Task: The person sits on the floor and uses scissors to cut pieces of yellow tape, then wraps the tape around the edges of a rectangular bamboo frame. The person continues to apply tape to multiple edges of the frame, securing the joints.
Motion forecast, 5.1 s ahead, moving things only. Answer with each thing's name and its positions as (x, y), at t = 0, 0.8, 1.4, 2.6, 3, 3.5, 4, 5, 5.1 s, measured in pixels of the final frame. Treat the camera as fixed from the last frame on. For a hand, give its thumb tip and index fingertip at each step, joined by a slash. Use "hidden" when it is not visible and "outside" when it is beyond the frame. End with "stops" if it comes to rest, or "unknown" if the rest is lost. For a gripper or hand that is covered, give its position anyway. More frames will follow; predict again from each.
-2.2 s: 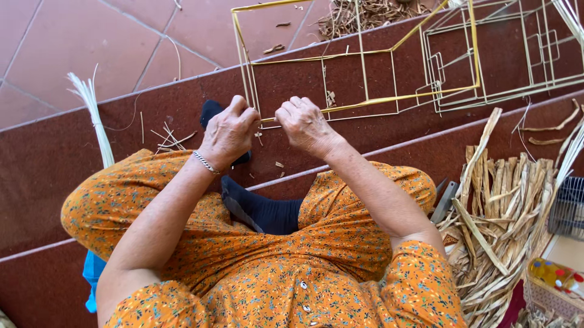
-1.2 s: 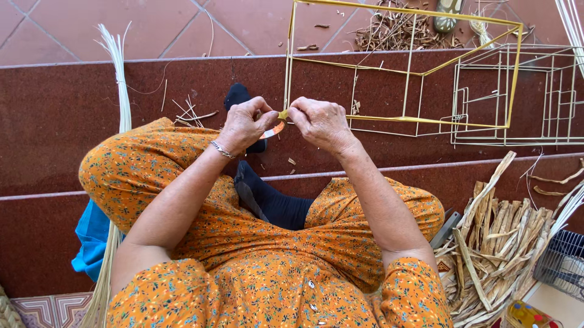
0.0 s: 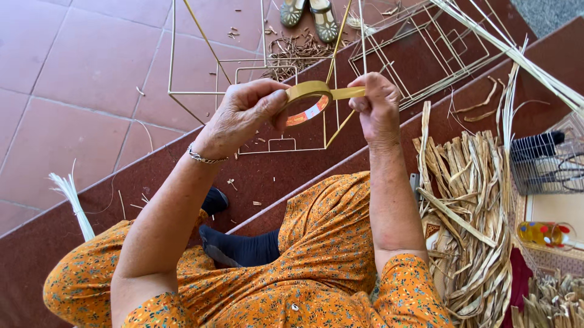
rectangular frame with yellow-taped edges: (265, 59) (292, 74) (285, 73) (295, 63) (303, 64) (295, 64) (298, 62) (296, 56) (297, 53)
roll of yellow tape: (303, 103) (178, 118) (184, 112) (182, 117) hidden hidden hidden hidden hidden
left hand: (281, 95)/(292, 98) (189, 102)/(181, 105) (199, 102)/(181, 81) (240, 118)/(242, 111) (265, 121)/(263, 118) (259, 123)/(254, 120) (261, 122)/(254, 119) (260, 123)/(252, 113) (259, 122)/(250, 111)
right hand: (367, 78)/(357, 90) (379, 97)/(373, 105) (376, 91)/(373, 99) (394, 53)/(396, 58) (338, 86)/(340, 80) (335, 74)/(337, 77) (298, 98)/(302, 99) (266, 119)/(250, 102) (263, 119)/(252, 105)

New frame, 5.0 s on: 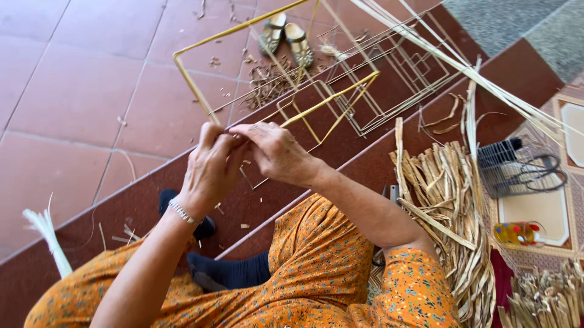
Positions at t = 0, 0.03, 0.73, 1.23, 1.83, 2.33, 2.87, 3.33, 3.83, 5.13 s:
rectangular frame with yellow-taped edges: (278, 82) (279, 79) (283, 79) (283, 72) (227, 121) (220, 146) (231, 144) (247, 137) (255, 137) (252, 138)
roll of yellow tape: hidden hidden (220, 172) (246, 161) (291, 130) (301, 160) (264, 170) (234, 189) (182, 214) (184, 212)
left hand: (246, 148)/(237, 139) (245, 148)/(235, 137) (205, 166)/(210, 166) (235, 155)/(241, 171) (271, 130)/(281, 136) (291, 156)/(296, 157) (260, 162)/(261, 172) (223, 184)/(224, 193) (169, 207)/(174, 213) (191, 209)/(184, 208)
right hand: (251, 144)/(235, 129) (249, 144)/(236, 131) (236, 142)/(248, 141) (234, 129)/(248, 130) (335, 95)/(337, 105) (335, 129)/(333, 134) (338, 125)/(336, 129) (345, 122)/(345, 127) (350, 124)/(350, 126) (299, 159)/(297, 152)

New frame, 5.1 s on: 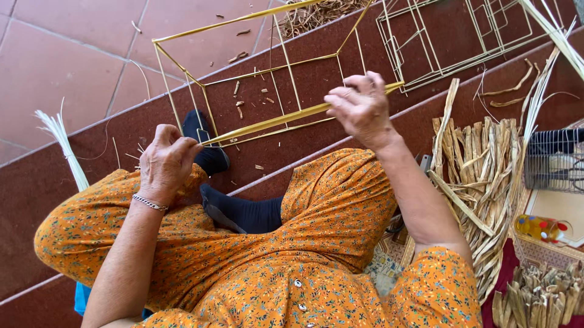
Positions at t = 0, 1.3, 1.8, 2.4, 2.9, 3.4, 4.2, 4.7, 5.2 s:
rectangular frame with yellow-taped edges: (278, 73) (277, 80) (288, 78) (308, 70) (312, 66) (322, 63) (303, 64) (283, 67) (289, 60)
roll of yellow tape: (193, 150) hidden hidden hidden hidden (215, 164) (205, 175) (232, 163) (241, 156)
left hand: (201, 147)/(193, 145) (202, 151)/(198, 148) (226, 151)/(222, 149) (253, 149)/(248, 149) (262, 146)/(257, 146) (266, 144)/(259, 147) (254, 152)/(247, 150) (226, 157)/(226, 155) (240, 148)/(234, 156)
right hand: (330, 109)/(330, 100) (312, 105)/(311, 100) (395, 72)/(401, 61) (367, 71)/(360, 72) (335, 90)/(330, 86) (302, 114)/(295, 114) (269, 135)/(266, 134) (241, 148)/(242, 142) (229, 148)/(238, 147)

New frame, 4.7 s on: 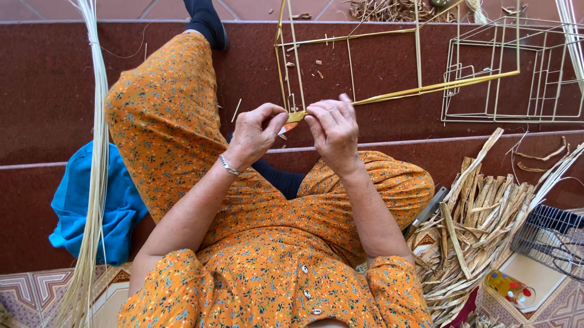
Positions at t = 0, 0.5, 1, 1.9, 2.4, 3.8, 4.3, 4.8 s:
rectangular frame with yellow-taped edges: (392, 50) (396, 46) (439, 8) (499, 5) (486, 27) (496, 35) (518, 4) (504, 3)
roll of yellow tape: (287, 124) (291, 120) (427, 71) (480, 99) (408, 57) (333, 3) (298, 1) outside
left hand: (284, 116)/(283, 113) (294, 112)/(283, 117) (380, 62)/(387, 69) (509, 79)/(481, 84) (421, 39)/(405, 44) outside (382, 49)/(382, 32) (380, 53)/(394, 45)
right hand: (308, 114)/(312, 109) (293, 108)/(303, 111) (526, 46)/(513, 49) (549, 134)/(530, 129) (540, 137)/(523, 137) (549, 132)/(526, 135) (583, 82)/outside (572, 63)/(580, 62)

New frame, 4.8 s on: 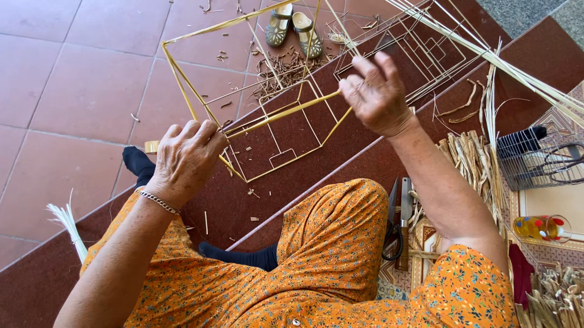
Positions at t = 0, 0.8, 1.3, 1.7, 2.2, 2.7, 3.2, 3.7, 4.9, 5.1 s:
rectangular frame with yellow-taped edges: (265, 87) (275, 84) (271, 83) (268, 86) (277, 88) (281, 94) (268, 113) (263, 113) (244, 115) (243, 116)
roll of yellow tape: (153, 148) (176, 148) (179, 148) (183, 154) (194, 155) (200, 159) (218, 167) (234, 173) (214, 186) (213, 186)
large black-handled scissors: (392, 226) (392, 226) (392, 226) (392, 226) (392, 226) (392, 226) (392, 226) (413, 203) (83, 279) (79, 268)
left hand: (219, 148)/(221, 140) (247, 150)/(238, 148) (237, 154)/(237, 150) (244, 148)/(239, 150) (255, 150)/(247, 152) (261, 155)/(250, 159) (235, 157)/(235, 158) (233, 158)/(219, 145) (219, 177)/(219, 174) (220, 177)/(219, 174)
right hand: (341, 82)/(343, 79) (293, 116)/(295, 114) (321, 87)/(322, 89) (308, 115)/(302, 117) (285, 125)/(269, 127) (283, 129)/(269, 134) (401, 196)/(399, 195) (396, 230)/(393, 224) (296, 244)/(280, 208) (284, 236)/(271, 200)

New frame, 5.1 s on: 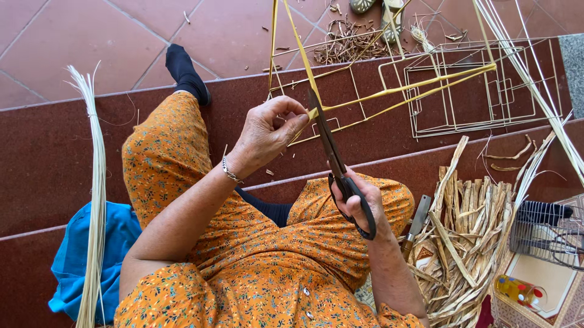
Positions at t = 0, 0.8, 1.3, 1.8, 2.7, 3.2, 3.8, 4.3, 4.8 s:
rectangular frame with yellow-taped edges: (365, 66) (383, 60) (377, 64) (359, 70) (302, 50) (344, 60) (364, 73) stops
roll of yellow tape: (294, 124) (312, 149) (322, 128) (285, 111) (209, 61) (203, 65) (326, 161) (357, 164) (371, 155)
large black-handled scissors: (339, 171) (453, 209) (418, 227) (407, 247) stops
left hand: (306, 118)/(304, 114) (311, 150)/(307, 146) (325, 130)/(322, 125) (288, 104)/(285, 102) (212, 32)/(209, 30) (201, 48)/(198, 47) (323, 156)/(330, 148) (352, 167)/(363, 155) (357, 180)/(376, 138)
right hand: (353, 203)/(333, 161) (423, 225)/(435, 208) (390, 242)/(410, 236) (403, 236)/(406, 234) (448, 71)/(453, 46) (419, 97)/(418, 89) (414, 127)/(447, 109) (371, 162)/(378, 162) (404, 148)/(407, 156)

